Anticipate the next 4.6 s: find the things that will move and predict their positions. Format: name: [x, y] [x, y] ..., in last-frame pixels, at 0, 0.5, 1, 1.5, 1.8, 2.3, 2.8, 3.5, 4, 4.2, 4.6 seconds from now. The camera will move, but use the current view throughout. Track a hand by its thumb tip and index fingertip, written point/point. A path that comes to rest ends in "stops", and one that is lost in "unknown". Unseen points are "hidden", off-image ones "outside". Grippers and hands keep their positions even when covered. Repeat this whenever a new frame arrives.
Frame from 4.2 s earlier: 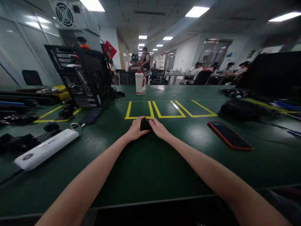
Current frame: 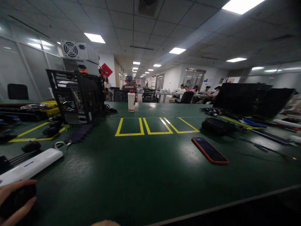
black computer mouse: hidden hidden [61, 192] [126, 153] [129, 149] [128, 149] [129, 145] stops

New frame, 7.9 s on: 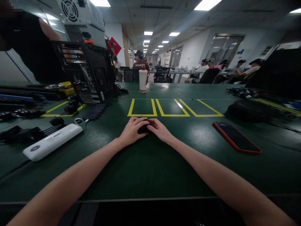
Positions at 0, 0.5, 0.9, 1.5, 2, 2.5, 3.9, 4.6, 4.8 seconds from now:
right hand: [148, 126]/[147, 121] [148, 130]/[147, 123] [148, 133]/[146, 120] [148, 126]/[146, 128] [148, 130]/[146, 122] [148, 124]/[146, 119] [148, 129]/[146, 123] [148, 129]/[147, 120] [147, 131]/[147, 121]

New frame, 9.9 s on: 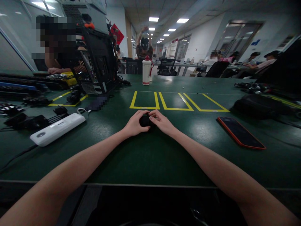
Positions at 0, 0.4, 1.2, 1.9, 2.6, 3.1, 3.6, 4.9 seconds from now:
right hand: [151, 118]/[149, 116] [151, 121]/[149, 116] [151, 123]/[150, 116] [151, 124]/[150, 117] [151, 119]/[149, 117] [151, 119]/[150, 124] [150, 120]/[149, 118] [150, 121]/[150, 116]

